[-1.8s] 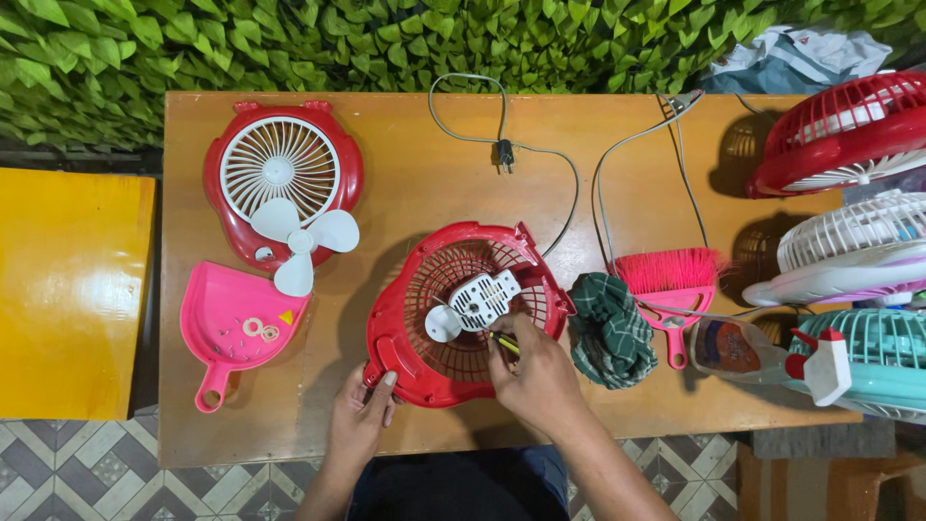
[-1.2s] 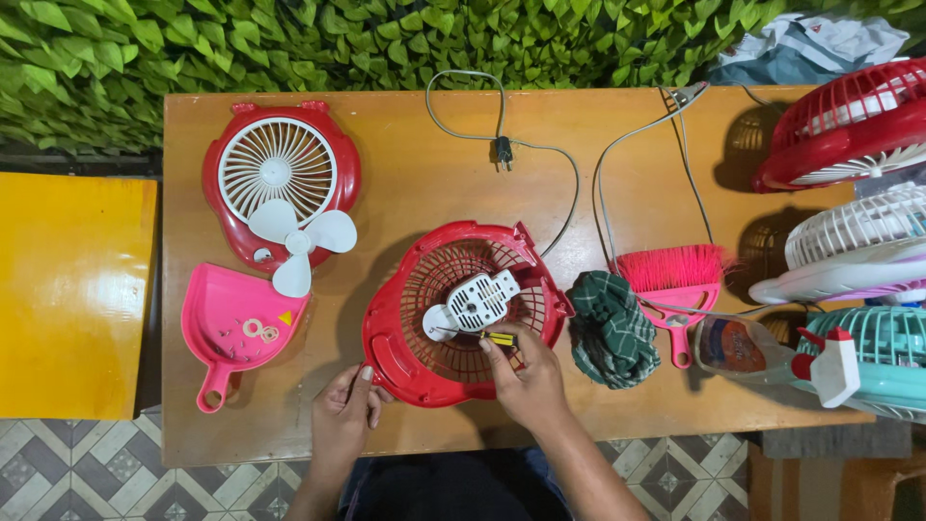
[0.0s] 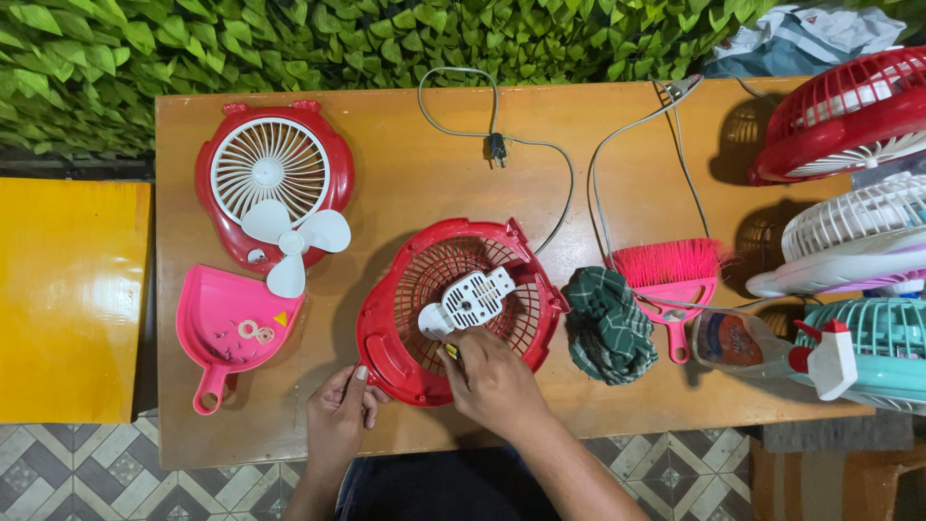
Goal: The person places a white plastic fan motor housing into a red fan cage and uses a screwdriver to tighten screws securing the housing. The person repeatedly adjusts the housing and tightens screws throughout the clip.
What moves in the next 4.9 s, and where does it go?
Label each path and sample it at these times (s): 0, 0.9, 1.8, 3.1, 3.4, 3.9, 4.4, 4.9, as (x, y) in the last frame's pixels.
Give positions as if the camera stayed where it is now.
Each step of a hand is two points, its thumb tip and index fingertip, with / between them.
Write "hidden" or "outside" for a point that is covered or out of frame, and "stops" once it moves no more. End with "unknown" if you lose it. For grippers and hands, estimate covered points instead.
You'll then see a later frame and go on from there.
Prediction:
right hand: (446, 355)/(453, 344) (418, 356)/(422, 341) (433, 349)/(436, 337) (438, 364)/(442, 349) (425, 372)/(425, 355) (426, 368)/(428, 354) (438, 367)/(439, 351) (431, 371)/(430, 355)

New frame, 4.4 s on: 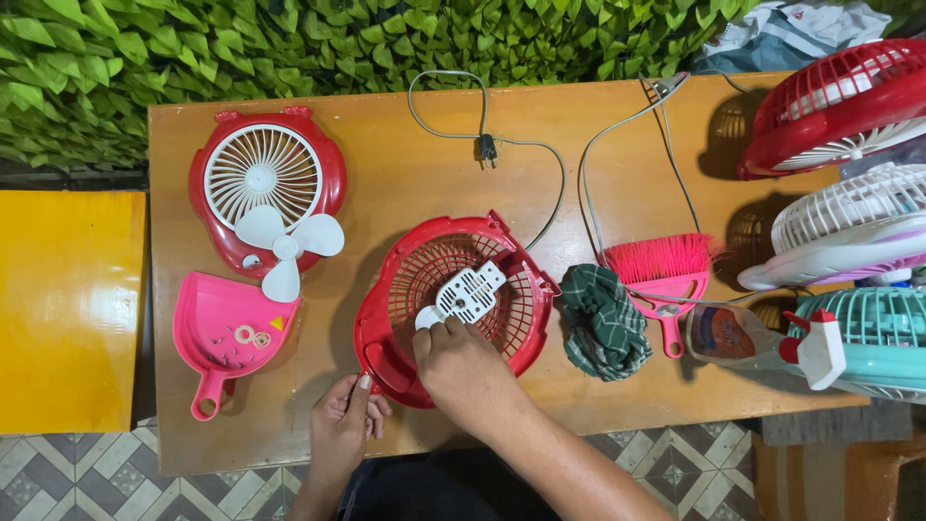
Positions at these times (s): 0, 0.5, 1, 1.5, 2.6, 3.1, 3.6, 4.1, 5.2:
right hand: (436, 367)/(436, 351) (429, 371)/(427, 355) (429, 370)/(427, 354) (432, 367)/(430, 349) (439, 354)/(444, 347) (419, 366)/(433, 355) (428, 357)/(427, 329) (421, 365)/(423, 342) (421, 354)/(438, 350)

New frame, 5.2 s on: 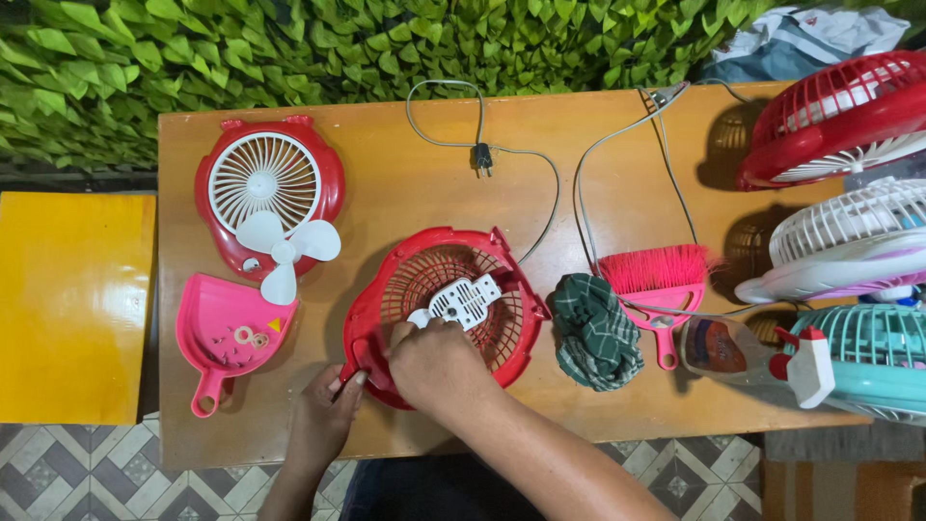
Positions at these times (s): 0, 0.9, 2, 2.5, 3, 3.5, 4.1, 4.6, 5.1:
left hand: (363, 377)/(364, 381) (360, 378)/(360, 375) (423, 340)/(426, 329) (421, 347)/(427, 331) (424, 347)/(420, 330) (418, 341)/(424, 329) (415, 338)/(420, 326) (414, 330)/(415, 323) (405, 323)/(409, 313)
right hand: (409, 359)/(427, 356) (399, 357)/(397, 336) (581, 406)/(578, 393) (570, 401)/(568, 391) stops

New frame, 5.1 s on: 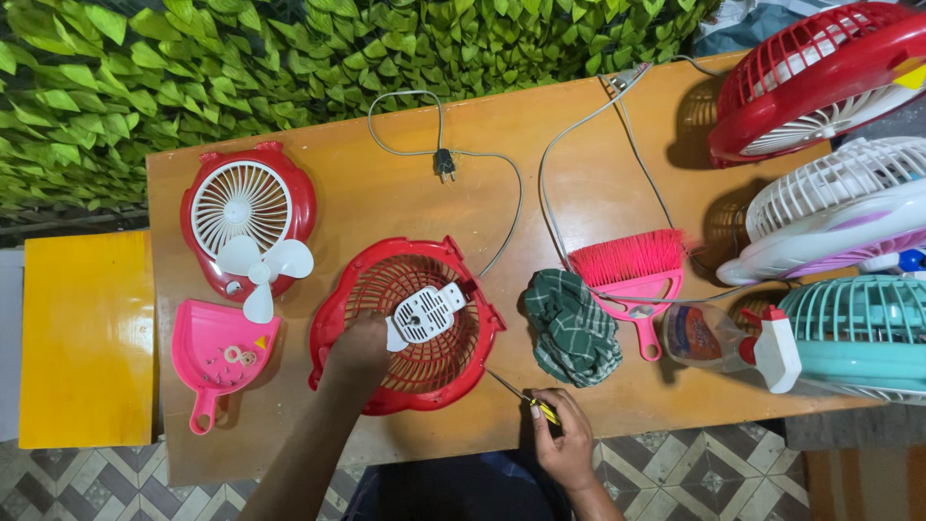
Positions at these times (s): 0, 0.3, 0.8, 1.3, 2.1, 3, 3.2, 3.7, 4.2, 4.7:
red fan cage with white motor housing: (405, 324) (405, 325) (407, 325) (407, 326) (406, 326) (412, 321) (424, 322) (412, 325) (404, 327) (403, 328)
yellow and black screwdriver: (535, 404) (536, 405) (534, 404) (534, 404) (533, 405) (565, 402) (605, 374) (427, 322) (366, 354) (358, 356)
left hand: (376, 338)/(381, 328) (376, 340)/(381, 333) (381, 343)/(381, 333) (379, 342)/(382, 332) (385, 350)/(388, 338) (386, 339)/(384, 332) (346, 339)/(334, 338) (342, 389)/(350, 383) (332, 389)/(343, 388) (333, 390)/(345, 392)
right hand: (538, 407)/(538, 393) (537, 407)/(538, 394) (536, 407)/(537, 394) (538, 407)/(538, 394) (537, 407)/(538, 395) (565, 404)/(567, 395) (591, 371)/(579, 371) (428, 337)/(435, 317) (360, 363)/(366, 350) (352, 363)/(360, 351)

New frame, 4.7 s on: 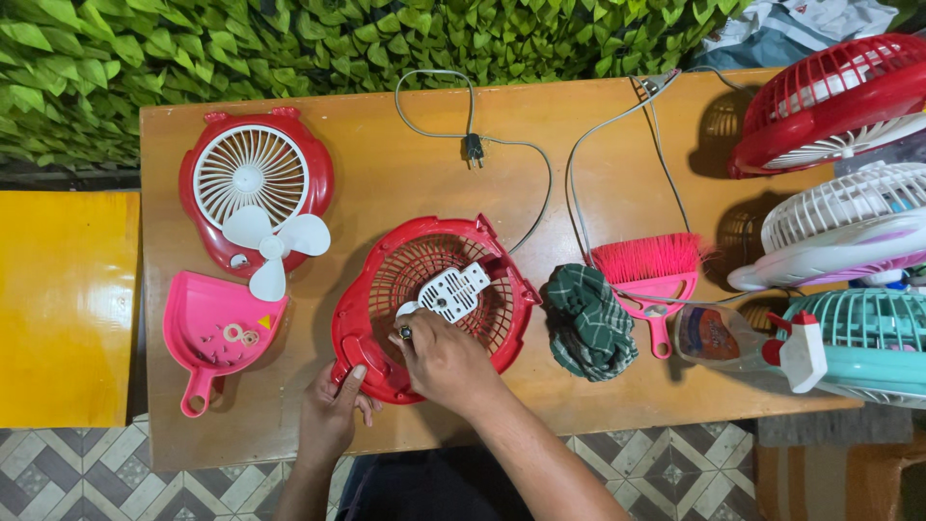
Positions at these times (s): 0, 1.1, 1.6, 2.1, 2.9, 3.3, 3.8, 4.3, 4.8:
yellow and black screwdriver: (405, 333) (404, 332) hidden hidden hidden (492, 334) (604, 333) (529, 290) (535, 299)
left hand: (361, 368)/(371, 371) (364, 369)/(373, 373) (363, 370)/(372, 373) (366, 372)/(375, 374) (368, 373)/(375, 372) (384, 360)/(372, 331) (406, 337)/(410, 322) (403, 344)/(407, 325) (406, 332)/(411, 319)
right hand: (398, 340)/(407, 328) (398, 338)/(405, 326) (405, 345)/(415, 335) (408, 360)/(407, 344) (397, 353)/(405, 338) (478, 330)/(482, 324) (619, 324)/(608, 332) (522, 275)/(532, 282) (529, 285)/(535, 294)

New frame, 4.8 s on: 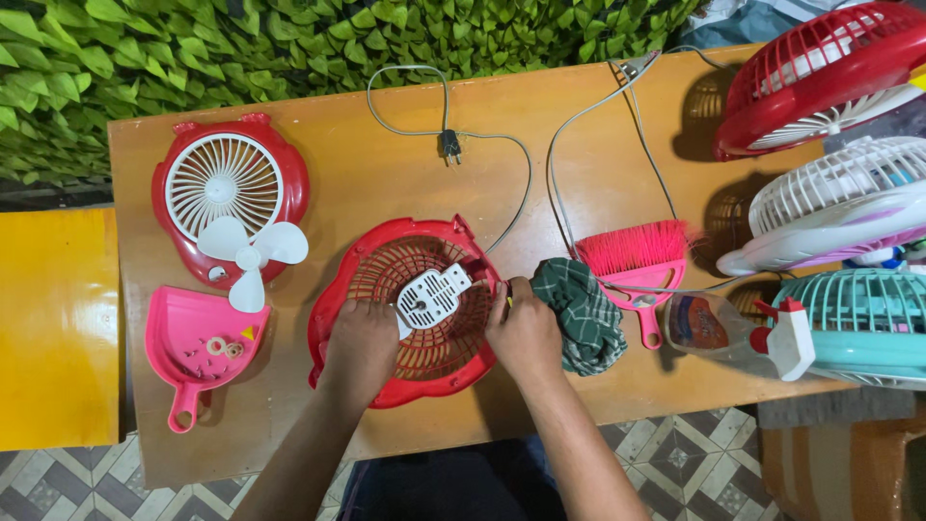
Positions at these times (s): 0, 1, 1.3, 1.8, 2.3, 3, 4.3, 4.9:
yellow and black screwdriver: (509, 300) (443, 310) (390, 306) (387, 308) (386, 306) (546, 361) (390, 391) (410, 350)
left hand: (382, 338)/(387, 325) (208, 368)/(199, 368) (236, 368)/(237, 363) (344, 368)/(343, 397) (346, 378)/(354, 394) (175, 360)/(176, 357) (363, 396)/(354, 382) (356, 382)/(352, 367)
right hand: (502, 285)/(510, 294) (439, 316)/(450, 310) (388, 338)/(379, 315) (387, 334)/(389, 316) (377, 329)/(372, 301) (522, 344)/(525, 337) (363, 395)/(371, 379) (390, 346)/(387, 347)

